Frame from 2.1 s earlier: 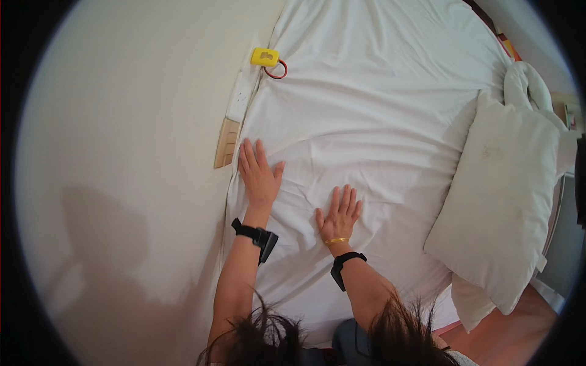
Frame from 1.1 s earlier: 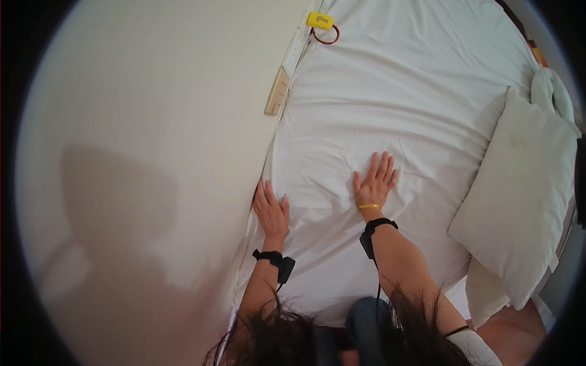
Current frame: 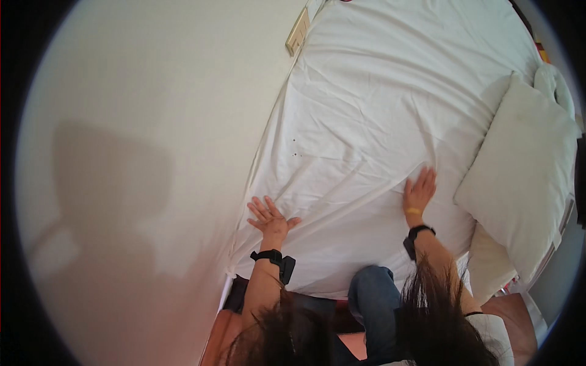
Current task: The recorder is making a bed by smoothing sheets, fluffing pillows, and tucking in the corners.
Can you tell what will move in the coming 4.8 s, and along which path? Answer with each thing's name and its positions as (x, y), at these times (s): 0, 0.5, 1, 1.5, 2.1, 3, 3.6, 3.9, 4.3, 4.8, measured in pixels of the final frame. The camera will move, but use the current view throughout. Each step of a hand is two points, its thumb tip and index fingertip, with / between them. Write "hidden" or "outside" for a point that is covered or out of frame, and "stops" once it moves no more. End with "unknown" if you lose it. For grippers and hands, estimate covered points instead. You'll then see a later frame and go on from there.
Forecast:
white bed sheet: (385, 110) (385, 153) (390, 200) (372, 218) (411, 232) (391, 226) (359, 239) (360, 242) (350, 230) (339, 240)
right hand: (409, 180)/(426, 167) (401, 194)/(420, 187) (404, 192)/(424, 186) (402, 183)/(423, 178) (411, 276)/(416, 262) (422, 274)/(423, 272) (389, 289)/(390, 283) (376, 292)/(379, 291) (377, 290)/(380, 287) (317, 288)/(322, 284)

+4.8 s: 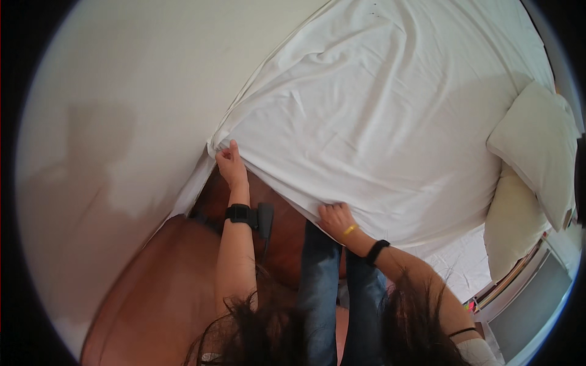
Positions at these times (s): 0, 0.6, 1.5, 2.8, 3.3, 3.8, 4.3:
white bed sheet: (394, 119) (383, 117) (389, 116) (560, 191) stops
white pillow: (537, 142) (537, 142) (537, 142) (550, 143) (571, 170) (534, 91) (419, 82)
cream pillow: (513, 220) (513, 220) (513, 220) (513, 220) (513, 220) (513, 220) (541, 189)
left hand: (229, 143)/(228, 151) (224, 150)/(226, 155) (243, 135)/(227, 121) (359, 230)/(349, 212) (483, 196)/(469, 198) (392, 176)/(360, 128) (382, 170)/(350, 146)
right hand: (316, 219)/(326, 214) (295, 215)/(299, 217) (296, 215)/(299, 217) (559, 185)/(561, 202) unknown

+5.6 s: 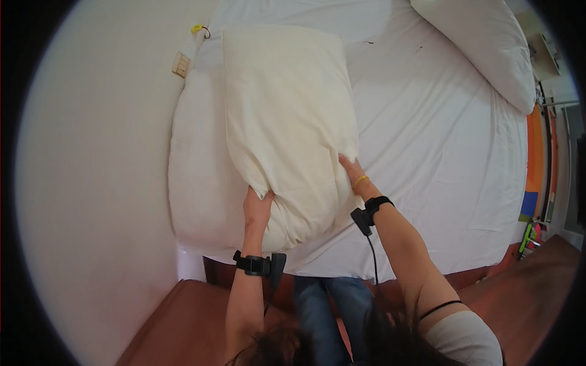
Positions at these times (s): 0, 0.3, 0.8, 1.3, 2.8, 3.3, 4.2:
white bed sheet: (403, 137) (403, 137) (403, 137) (368, 196) (422, 214) (416, 213) (449, 221)
cream pillow: (288, 133) (248, 143) (200, 154) (203, 165) stops
left hand: (271, 192)/(250, 179) (150, 187)/(148, 181) (231, 233)/(216, 212) (333, 284)/(337, 272) (388, 281)/(389, 269) (390, 279)/(390, 270) (407, 272)/(406, 266)
right hand: (338, 154)/(341, 153) (294, 161)/(298, 148) (292, 230)/(297, 216) (364, 268)/(361, 259) (408, 268)/(407, 263) (409, 267)/(407, 265) (426, 266)/(425, 264)

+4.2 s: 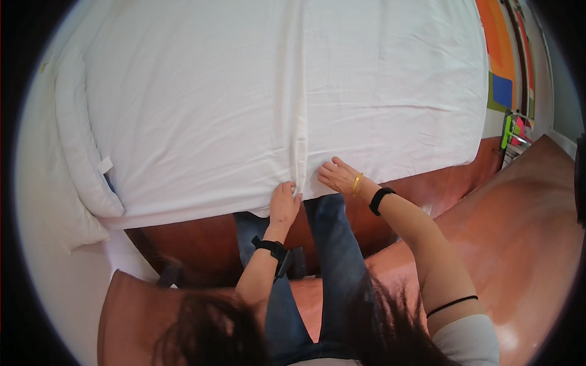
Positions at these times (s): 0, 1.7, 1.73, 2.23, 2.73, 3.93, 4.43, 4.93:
white bed sheet: (266, 101) (331, 65) (333, 66) (378, 62) (384, 64) (415, 34) (420, 64) (411, 76)
left hand: (297, 196)/(292, 187) (358, 176)/(355, 162) (359, 176)/(356, 162) (373, 180)/(372, 170) (379, 169)/(376, 159) (408, 154)/(404, 145) (458, 153)/(453, 149) (461, 147)/(454, 142)
right hand: (328, 182)/(327, 179) (392, 159)/(390, 157) (398, 159)/(397, 157) (414, 153)/(413, 144) (421, 151)/(419, 150) (461, 141)/(461, 138) (473, 126)/(472, 123) (465, 107)/(465, 105)

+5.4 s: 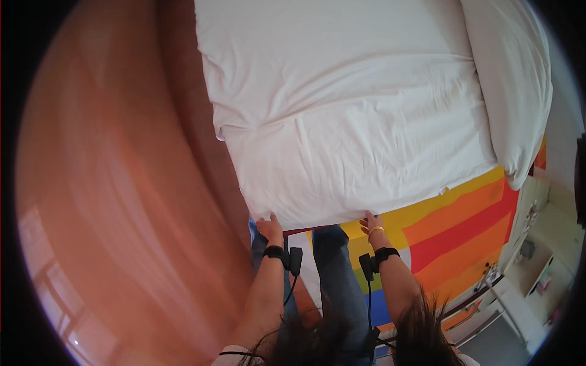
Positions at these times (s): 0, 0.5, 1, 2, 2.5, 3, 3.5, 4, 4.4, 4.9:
white bed sheet: (339, 82) (332, 90) (330, 100) (354, 112) (351, 74) (334, 20) stops
white duvet: (513, 82) (513, 82) (513, 82) (513, 82) (513, 82) (533, 122) (503, 62) (493, 43) (482, 42) (488, 42)
left hand: (273, 213)/(263, 217) (267, 223)/(272, 225) (273, 241)/(274, 240) (264, 232)/(268, 231) (325, 194)/(308, 194) (465, 129)/(457, 130) (429, 144)/(422, 139) (441, 98)/(434, 94) (462, 70)/(437, 50) (473, 78)/(460, 57)
right hand: (365, 209)/(367, 213) (352, 212)/(351, 217) (353, 222)/(353, 227) (380, 209)/(379, 212) (402, 211)/(399, 211) (524, 125)/(520, 121) (508, 143)/(512, 147) (504, 94)/(505, 94) (482, 105)/(480, 99) (515, 86)/(523, 89)

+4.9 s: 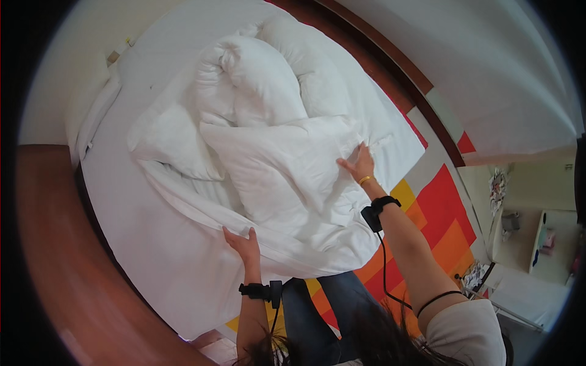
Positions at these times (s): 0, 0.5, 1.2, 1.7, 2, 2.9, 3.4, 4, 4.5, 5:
white bed sheet: (160, 233) (160, 233) (160, 233) (160, 233) (160, 233) (160, 233) (291, 231) (294, 233) (292, 229) (299, 223)
white duvet: (261, 156) (253, 162) (233, 192) (232, 191) (226, 197) (146, 222) (226, 166) stops
left hand: (249, 231)/(221, 228) (301, 243)/(267, 225) (201, 260)/(210, 246) (238, 296)/(229, 288) (216, 307)/(217, 297) (95, 301)/(85, 294) (263, 284)/(263, 280) (329, 250)/(327, 246) (350, 248)/(346, 246) (344, 239)/(341, 232)
right hand: (337, 162)/(362, 145) (301, 252)/(303, 238) (311, 299)/(308, 274) (285, 331)/(278, 319) (295, 204)/(298, 209) (92, 143)/(101, 131) (314, 259)/(316, 257) (348, 231)/(344, 230) (362, 233)/(359, 231) (385, 196)/(388, 196)

